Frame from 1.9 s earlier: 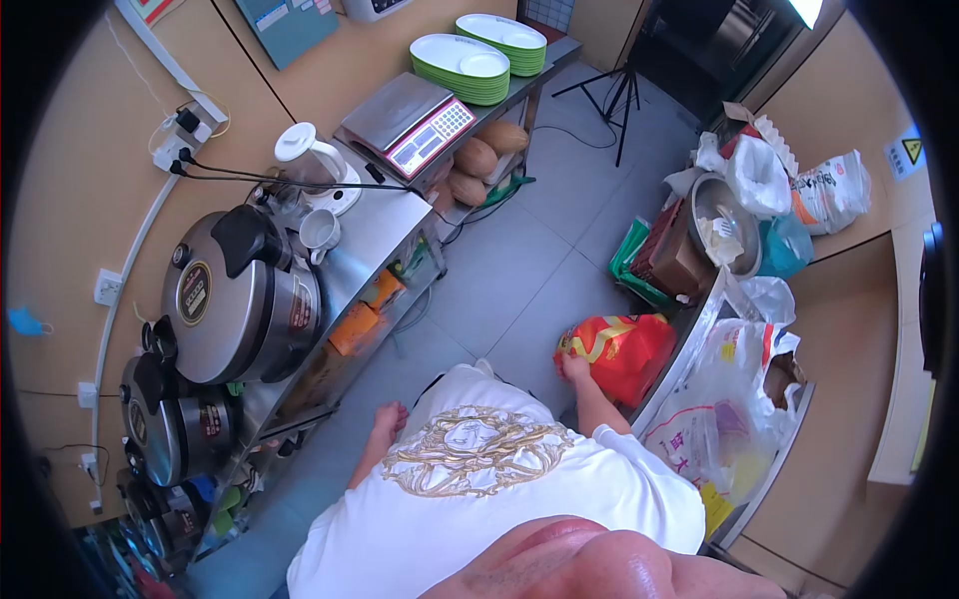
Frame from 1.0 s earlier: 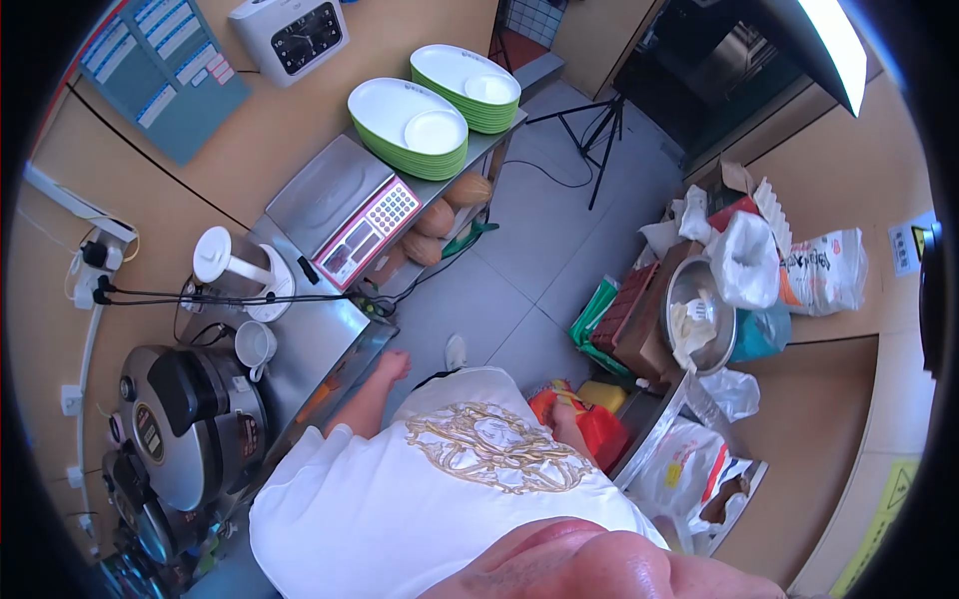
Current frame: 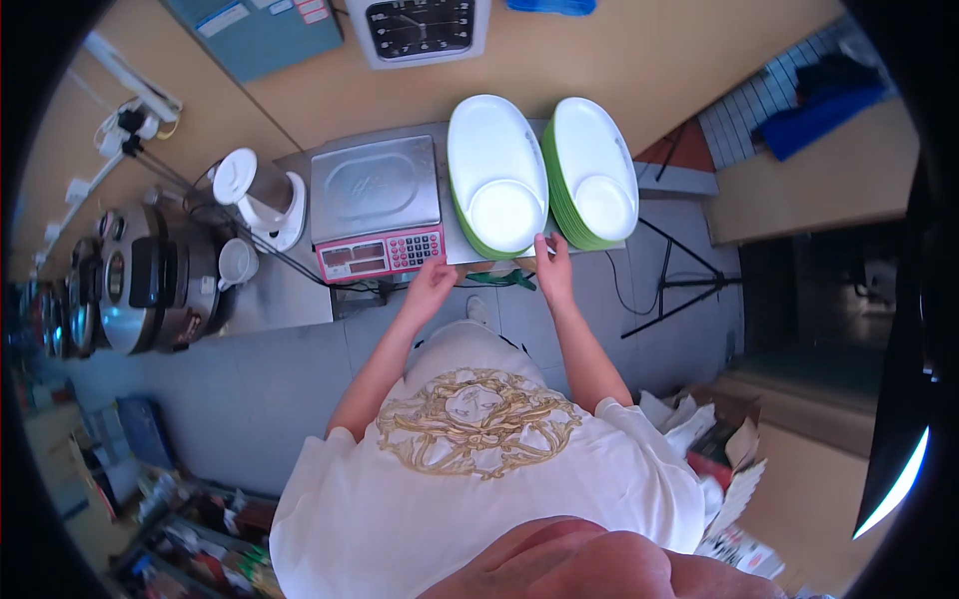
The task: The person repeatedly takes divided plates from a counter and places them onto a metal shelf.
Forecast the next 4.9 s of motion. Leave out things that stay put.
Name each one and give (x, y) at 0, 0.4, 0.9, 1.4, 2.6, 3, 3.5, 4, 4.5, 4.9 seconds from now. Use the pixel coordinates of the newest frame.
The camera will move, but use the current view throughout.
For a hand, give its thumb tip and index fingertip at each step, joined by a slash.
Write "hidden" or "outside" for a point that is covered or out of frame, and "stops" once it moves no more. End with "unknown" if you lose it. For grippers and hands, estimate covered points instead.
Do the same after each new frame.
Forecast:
white and green divided oval plate: (498, 174) (497, 174) (505, 185) (425, 241) (234, 476) (215, 480) (214, 496) (209, 532) (216, 554) (213, 575)
left hand: (453, 273)/(446, 258) (478, 256)/(456, 239) (467, 264)/(454, 248) (385, 314)/(390, 297) (252, 501)/(253, 496) (226, 498)/(231, 495) (221, 515)/(225, 511) (218, 553)/(221, 548) (225, 573)/(227, 570) (217, 584)/(221, 584)
right hand: (539, 238)/(553, 235) (529, 237)/(540, 211) (548, 236)/(547, 212) (492, 303)/(487, 265) (225, 448)/(218, 450) (200, 442)/(198, 448) (195, 464)/(195, 468) (191, 513)/(192, 512) (192, 537)/(197, 537) (185, 553)/(191, 554)

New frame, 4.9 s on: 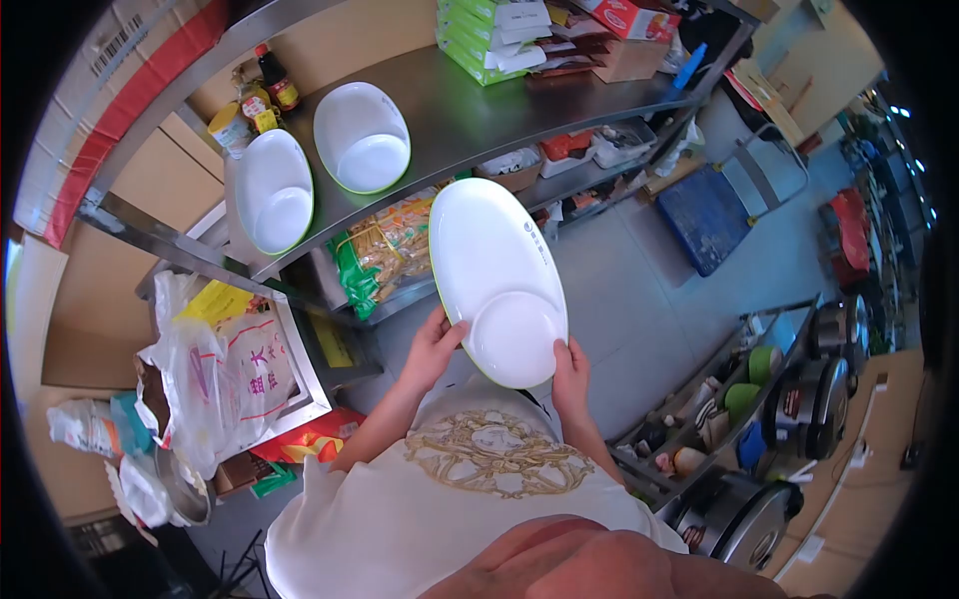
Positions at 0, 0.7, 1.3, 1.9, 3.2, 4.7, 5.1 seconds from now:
white and green divided oval plate: (498, 282) (498, 171) (452, 122) (451, 102) hidden (443, 104) (443, 104)
left hand: (463, 324)/(463, 302) (501, 233)/(484, 220) (459, 161)/(464, 171) (467, 147)/(478, 163) (617, 442)/(614, 441) (518, 564)/(513, 559) (470, 537)/(472, 528)
right hand: (560, 341)/(548, 331) (561, 197)/(550, 195) (505, 142)/(508, 144) (511, 126)/(507, 133) (483, 478)/(477, 469) (467, 374)/(466, 368) (451, 381)/(456, 383)

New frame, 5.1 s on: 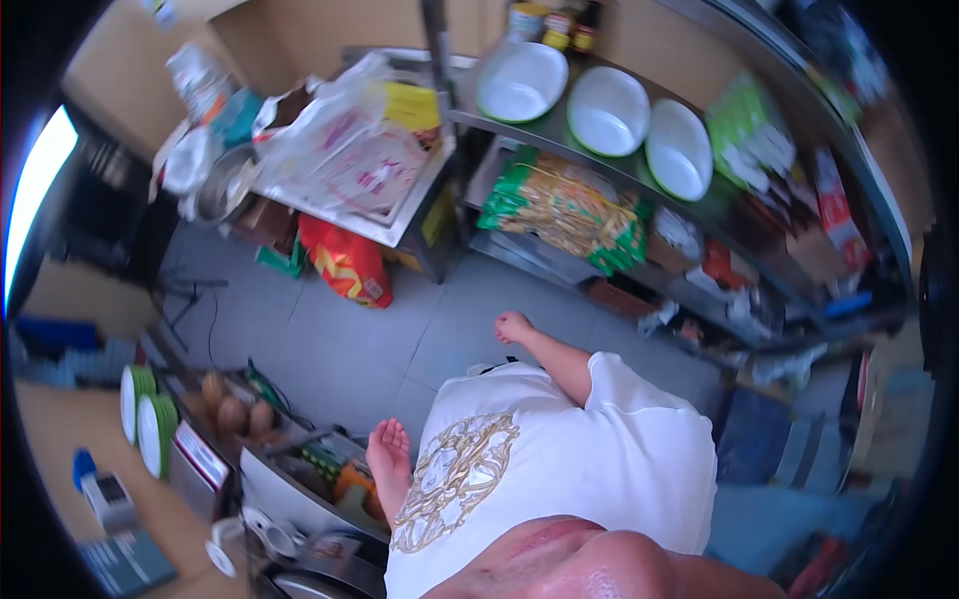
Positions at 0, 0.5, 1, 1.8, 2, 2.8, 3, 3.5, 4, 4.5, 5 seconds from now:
white and green divided oval plate: (679, 148) (679, 148) (679, 148) (678, 133) (636, 104) (518, 74) (519, 73) (521, 78) (532, 86) (565, 99) (565, 96)
white and green divided oval plate: (608, 111) (608, 111) (608, 111) (608, 111) (608, 111) (608, 111) (608, 111) (609, 110) (626, 126) (652, 135) (651, 135)
left hand: (376, 426)/(385, 422) (420, 363)/(429, 363) (424, 337)/(431, 336) (485, 243)/(491, 245) (485, 211)/(491, 213) (468, 129)/(464, 123) (472, 112)/(466, 104) (487, 99)/(484, 104) (508, 113)/(502, 112) (546, 126)/(539, 126) (493, 206)/(492, 214)
right hand: (493, 321)/(493, 327) (576, 358)/(571, 359) (673, 211)/(662, 214) (670, 184)/(660, 187) (635, 155)/(623, 160) (504, 104)/(494, 108) (500, 99)/(486, 111) (600, 142)/(580, 148) (630, 168)/(613, 168) (658, 178)/(637, 180) (596, 217)/(587, 227)

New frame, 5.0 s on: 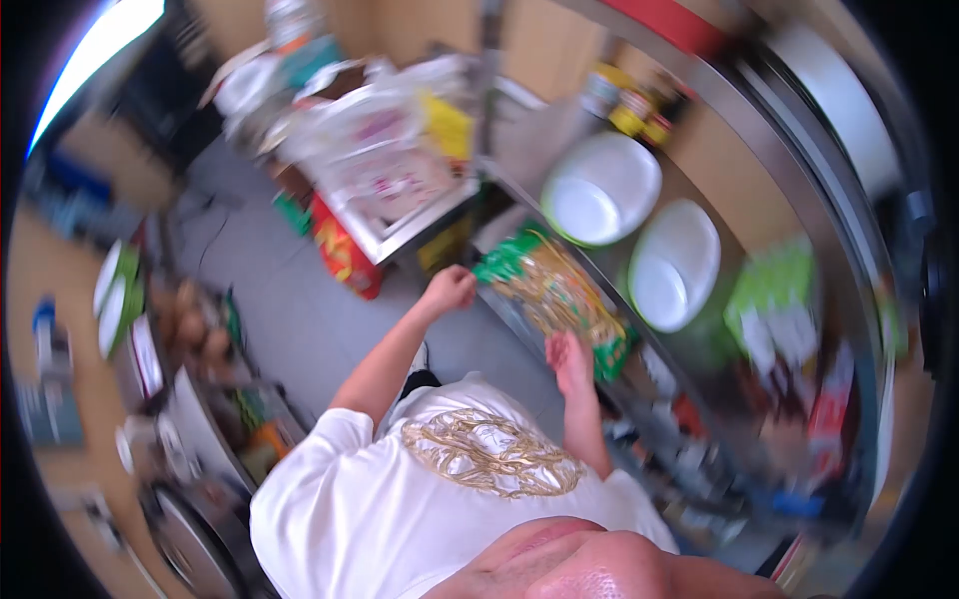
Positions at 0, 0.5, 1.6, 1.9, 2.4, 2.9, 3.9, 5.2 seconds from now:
small stack of divided oval plates: (112, 317) (112, 317) (112, 317) (112, 317) (112, 317) (112, 317) (116, 319) (124, 345)
left hand: (473, 274)/(472, 280) (348, 451)/(353, 453) (302, 444)/(307, 445) (279, 415)/(285, 414) (248, 367)/(254, 369) (236, 365)/(242, 365) (122, 311)/(122, 324) (118, 312)/(121, 323)
right hand: (570, 330)/(556, 335) (511, 378)/(516, 383) (360, 303)/(361, 312) (304, 265)/(308, 271) (280, 241)/(284, 246) (261, 238)/(266, 242) (119, 276)/(122, 274) (105, 297)/(100, 310)

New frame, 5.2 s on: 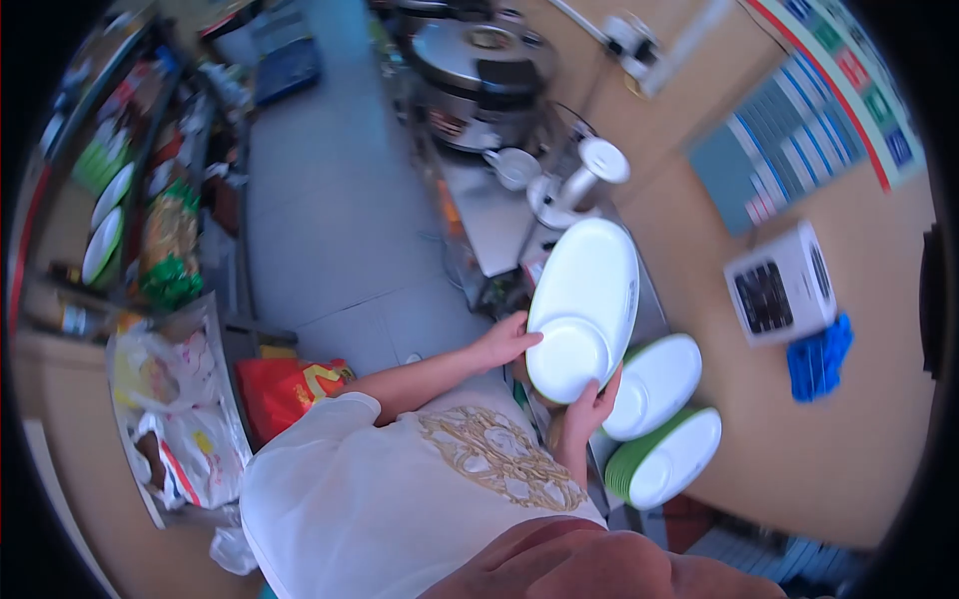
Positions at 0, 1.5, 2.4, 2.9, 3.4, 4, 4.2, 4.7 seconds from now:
small stack of divided oval plates: (581, 310) (254, 143) (183, 135) (143, 145) (113, 153) (99, 168) stops
left hand: (541, 337)/(542, 321) (270, 183)/(263, 184) (198, 163)/(197, 165) (160, 168)/(157, 176) (136, 169)/(127, 179) (116, 192)/(107, 203) stops
right hand: (595, 382)/(618, 361) (308, 140)/(303, 126) (225, 126)/(225, 118) (184, 131)/(184, 124) (151, 139)/(148, 137) (125, 162)/(120, 162) stops

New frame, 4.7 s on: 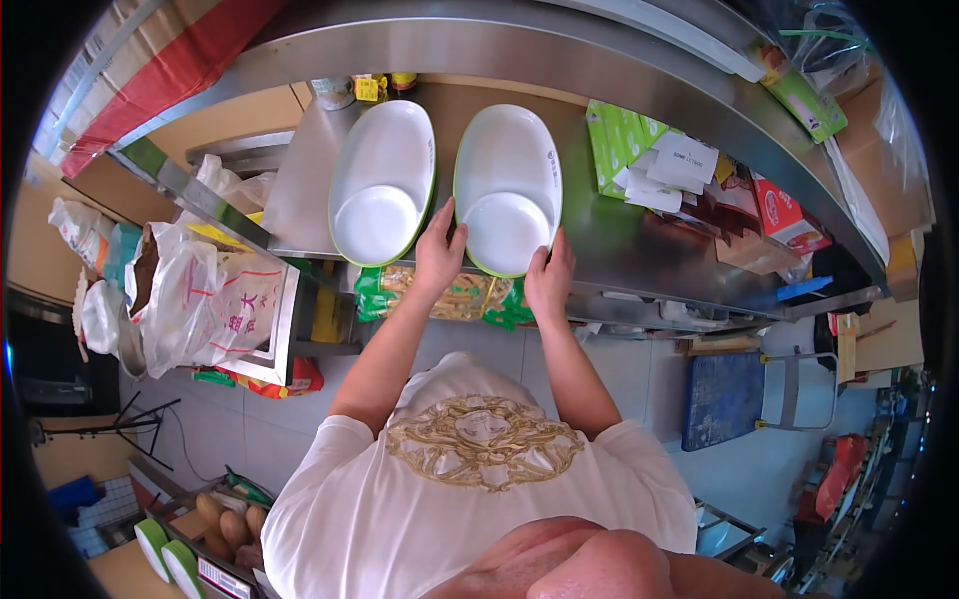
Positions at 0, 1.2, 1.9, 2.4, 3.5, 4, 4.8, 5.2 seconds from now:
small stack of divided oval plates: (508, 190) (397, 276) hidden hidden hidden hidden hidden hidden
left hand: (463, 225)/(448, 199) (328, 485)/(331, 488) (372, 512)/(379, 511) (289, 509)/(290, 505) (229, 534)/(230, 531) (250, 541)/(249, 538) (145, 547)/(153, 558) (149, 549)/(159, 561)
right hand: (543, 249)/(561, 230) (311, 384)/(309, 384) (247, 444)/(252, 437) (227, 416)/(234, 409) (197, 432)/(202, 431) (163, 466)/(167, 466) (134, 534)/(133, 532) (136, 533)/(137, 536)

